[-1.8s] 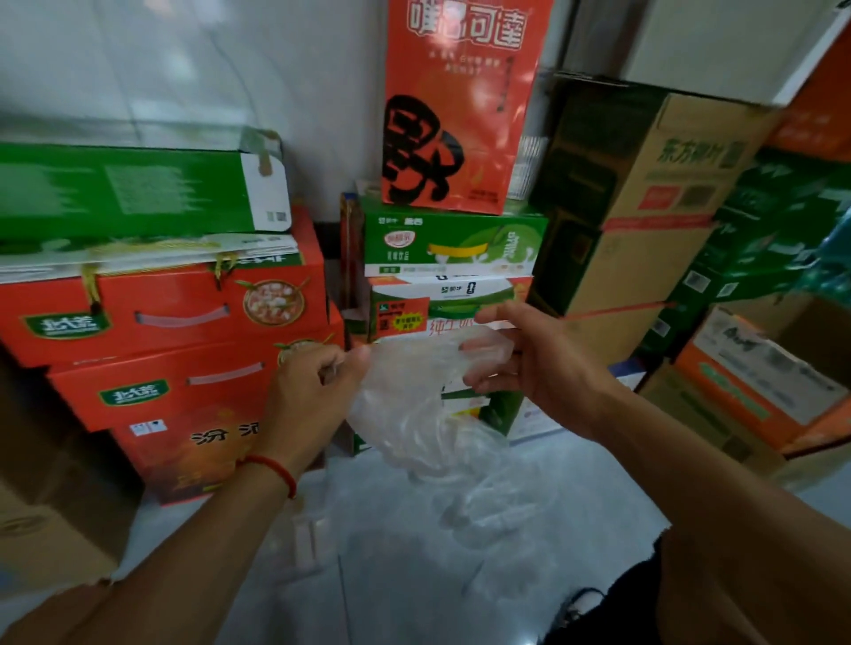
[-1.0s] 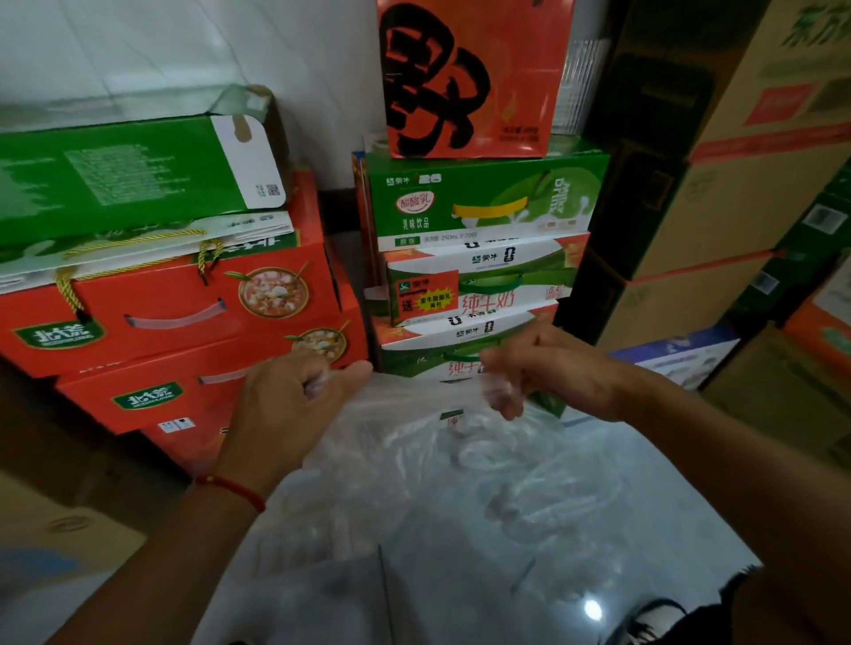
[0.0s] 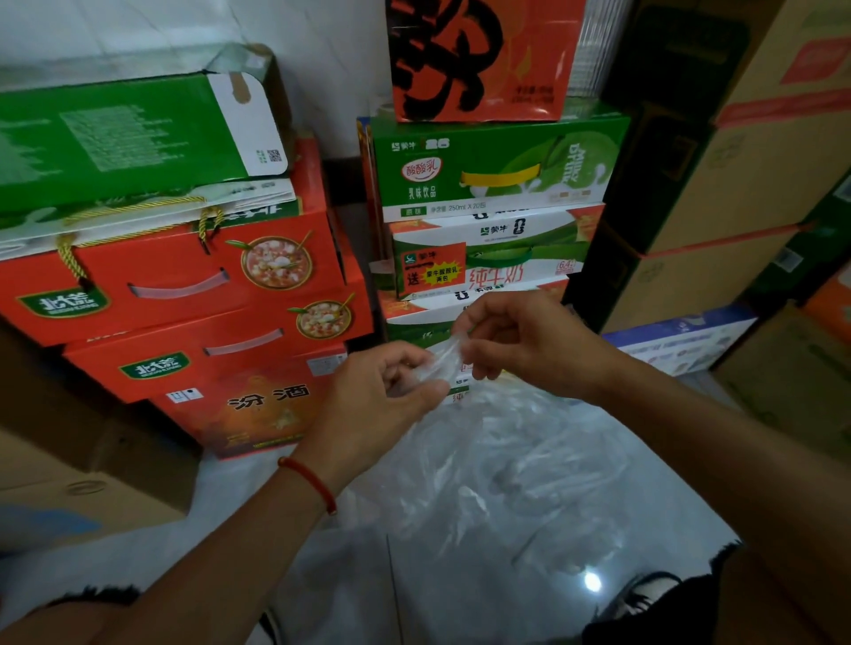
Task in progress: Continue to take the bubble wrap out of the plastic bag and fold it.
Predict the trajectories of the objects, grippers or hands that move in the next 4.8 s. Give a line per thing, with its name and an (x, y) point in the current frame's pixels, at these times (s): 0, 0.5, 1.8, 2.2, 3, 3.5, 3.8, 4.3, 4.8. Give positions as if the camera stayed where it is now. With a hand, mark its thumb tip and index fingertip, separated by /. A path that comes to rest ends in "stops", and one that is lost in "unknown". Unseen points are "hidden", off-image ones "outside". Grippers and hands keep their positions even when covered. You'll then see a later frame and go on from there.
translucent plastic bag: (419, 446) (396, 431) (436, 383) (428, 423) (438, 391) (401, 391) (398, 395) (373, 392) (369, 378)
left hand: (449, 382)/(438, 362) (403, 335)/(413, 349) (411, 353)/(414, 361) (432, 349)/(423, 329) (380, 336)/(371, 302) (372, 331)/(375, 333) (361, 324)/(371, 325) (267, 303)/(273, 331) (260, 321)/(265, 342)
right hand: (464, 350)/(463, 339) (445, 341)/(446, 314) (437, 336)/(438, 312) (417, 378)/(419, 343) (455, 338)/(460, 333) (487, 305)/(459, 342) (458, 322)/(450, 401) (489, 338)/(506, 395) (506, 360)/(510, 356)

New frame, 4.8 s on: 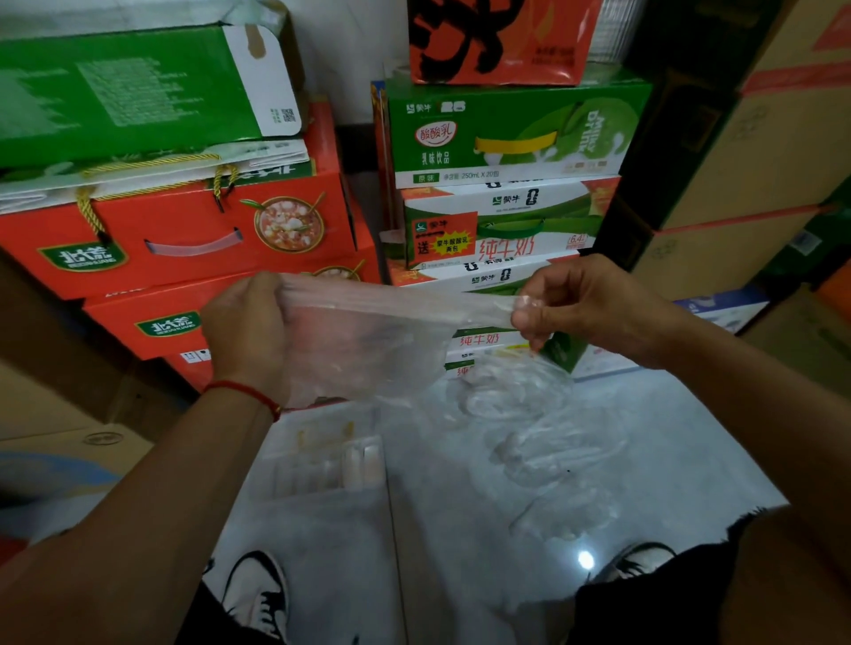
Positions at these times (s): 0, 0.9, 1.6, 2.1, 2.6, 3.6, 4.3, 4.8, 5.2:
translucent plastic bag: (379, 335) (385, 314) (400, 309) (446, 329) (420, 345) (409, 331) (380, 343) (374, 340) (379, 321)
left hand: (274, 278)/(279, 297) (252, 266)/(272, 276) (288, 235)/(307, 263) (405, 319)/(397, 303) (386, 319)/(363, 290) (335, 280)/(344, 274) (305, 278)/(316, 306) (276, 265)/(283, 295) (267, 245)/(287, 288)
right hand: (514, 321)/(518, 319) (539, 275)/(534, 277) (545, 228)/(550, 216) (475, 288)/(476, 302) (436, 356)/(426, 302) (527, 276)/(503, 314) (498, 307)/(518, 347) (519, 321)/(526, 313) (532, 290)/(527, 292)

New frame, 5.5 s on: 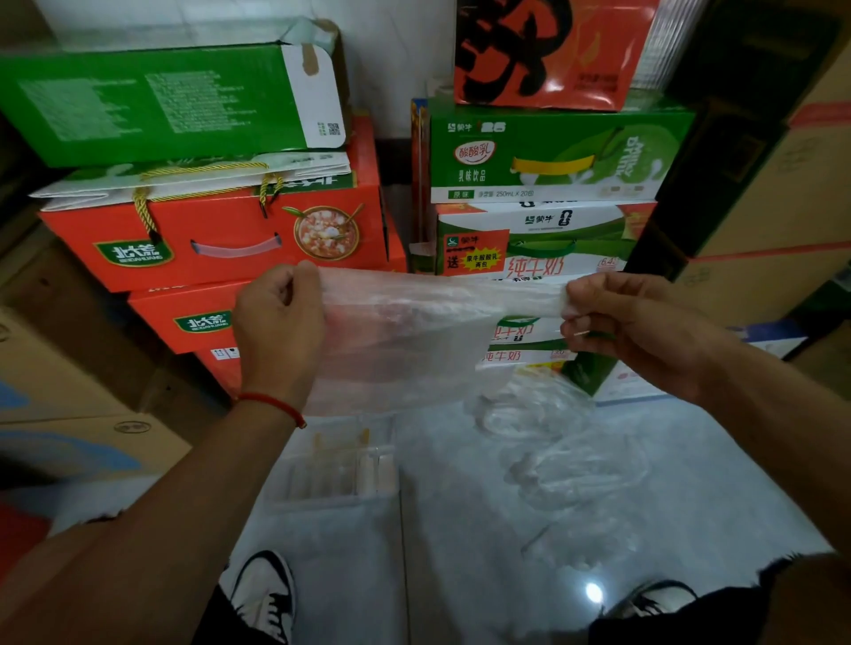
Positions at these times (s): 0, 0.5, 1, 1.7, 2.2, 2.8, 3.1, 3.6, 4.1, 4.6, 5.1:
translucent plastic bag: (415, 335) (411, 322) (431, 347) (501, 370) (471, 317) (458, 331) (456, 332) (451, 333) (469, 393) (456, 387) (448, 348)
left hand: (305, 257)/(313, 304) (294, 241)/(307, 286) (352, 248)/(363, 273) (393, 296)/(398, 308) (412, 325)/(424, 333) (383, 300)/(369, 296) (389, 315)/(390, 282) (381, 301)/(383, 283) (440, 366)/(437, 338) (428, 361)/(428, 382) (402, 324)/(414, 338)
right hand: (569, 294)/(568, 303) (579, 265)/(580, 273) (555, 269)/(560, 278) (515, 264)/(516, 293) (547, 257)/(524, 300) (521, 293)/(526, 258) (525, 296)/(523, 280) (516, 311)/(515, 300) (504, 334)/(500, 333) (493, 360)/(495, 367) (513, 297)/(491, 319)

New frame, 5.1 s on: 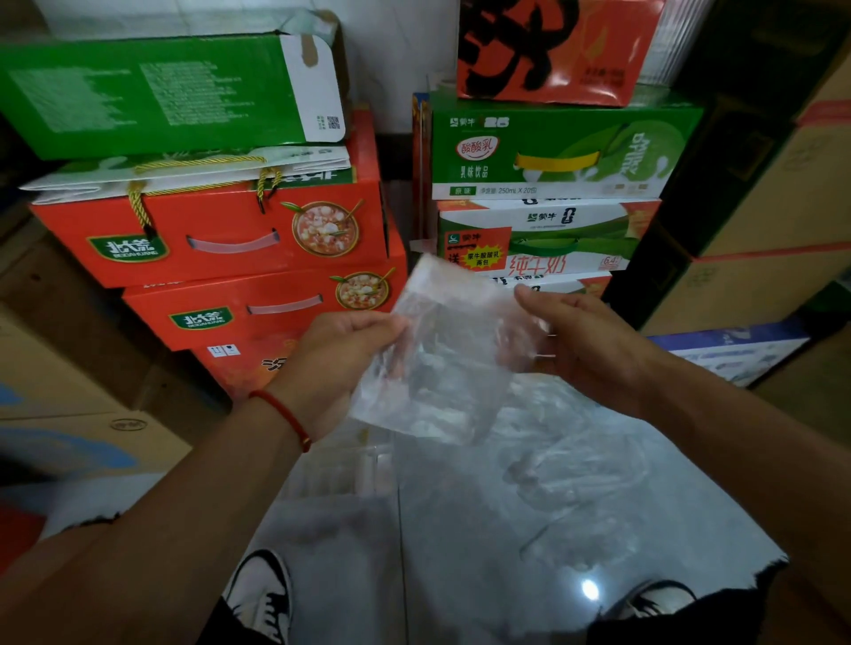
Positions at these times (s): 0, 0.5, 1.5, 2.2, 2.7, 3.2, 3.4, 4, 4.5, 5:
translucent plastic bag: (449, 348) (432, 333) (442, 341) (463, 387) (463, 389) (480, 359) (491, 364) (477, 367) (480, 363) (465, 347)
left hand: (402, 323)/(414, 338) (376, 307)/(361, 290) (389, 318)/(396, 308) (417, 353)/(426, 348) (424, 358)/(416, 333) (450, 379)/(454, 336) (435, 359)/(442, 331) (426, 327)/(433, 321) (449, 357)/(452, 342) (429, 338)/(435, 331)
right hand: (516, 297)/(493, 319) (486, 311)/(509, 267) (489, 319)/(497, 318) (462, 346)/(470, 351) (463, 346)/(468, 352) (472, 318)/(477, 324) (482, 324)/(485, 320) (470, 318)/(475, 313) (479, 295)/(484, 298) (449, 345)/(452, 337)

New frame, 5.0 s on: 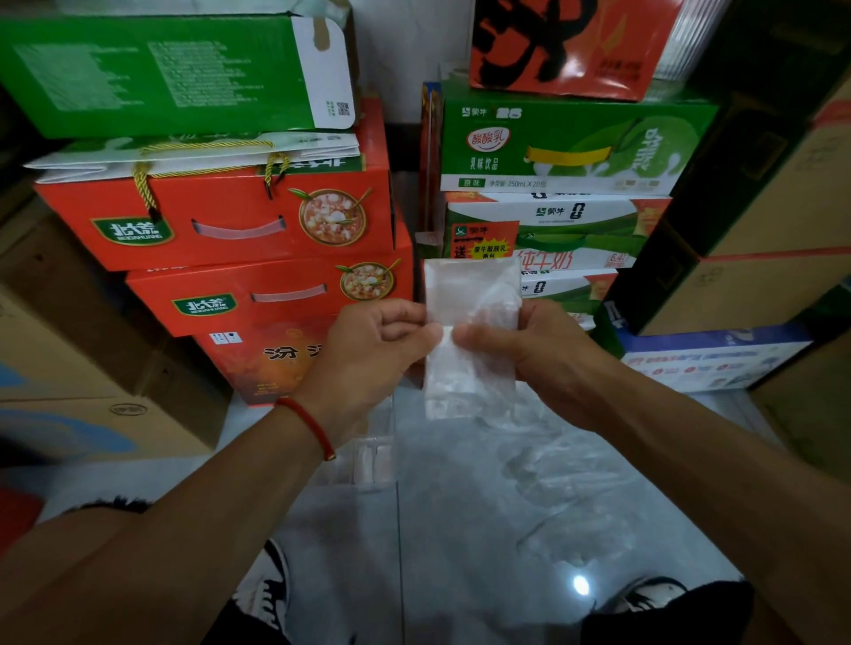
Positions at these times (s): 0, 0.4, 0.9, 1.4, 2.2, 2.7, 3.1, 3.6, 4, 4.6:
translucent plastic bag: (472, 339) (462, 324) (464, 321) (468, 328) (464, 312) (452, 301) (455, 291) (433, 287) stops
left hand: (437, 329)/(443, 322) (428, 331)/(434, 328) (415, 319)/(436, 297) (420, 304)/(435, 270) (440, 324)/(447, 316) (409, 265)/(418, 308) (403, 261)/(412, 302) (403, 246)/(409, 284) (391, 242)/(397, 283) (386, 239)/(393, 286)
right hand: (457, 336)/(458, 329) (474, 322)/(460, 315) (500, 317)/(470, 299) (462, 325)/(468, 285) (446, 317)/(473, 274) (435, 292)/(437, 285) (431, 252)/(429, 288) (456, 236)/(456, 308) (444, 225)/(425, 280) (471, 229)/(465, 301)

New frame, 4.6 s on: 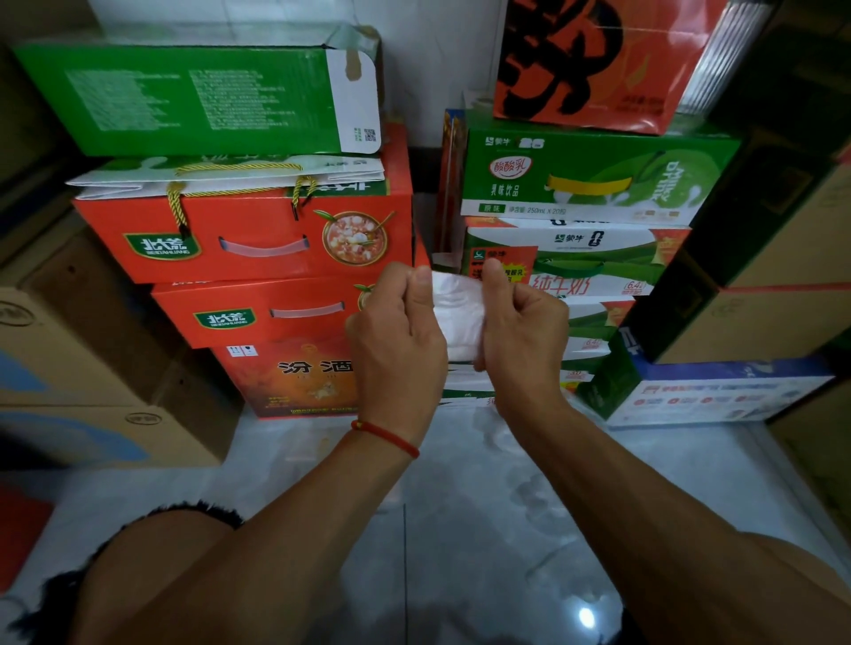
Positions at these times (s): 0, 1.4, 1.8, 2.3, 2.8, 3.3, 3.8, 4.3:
left hand: (413, 266)/(418, 313) (428, 298)/(430, 316) (395, 267)/(402, 310) (396, 269)/(400, 311) (388, 256)/(401, 300) (435, 265)/(454, 301) (446, 283)/(439, 277) (428, 254)/(453, 279)
right hand: (495, 258)/(486, 328) (448, 286)/(447, 288) (446, 286)/(439, 288) (447, 287)/(438, 292) (467, 284)/(459, 292) (463, 285)/(455, 277) (462, 290)/(440, 259) (460, 285)/(456, 281)

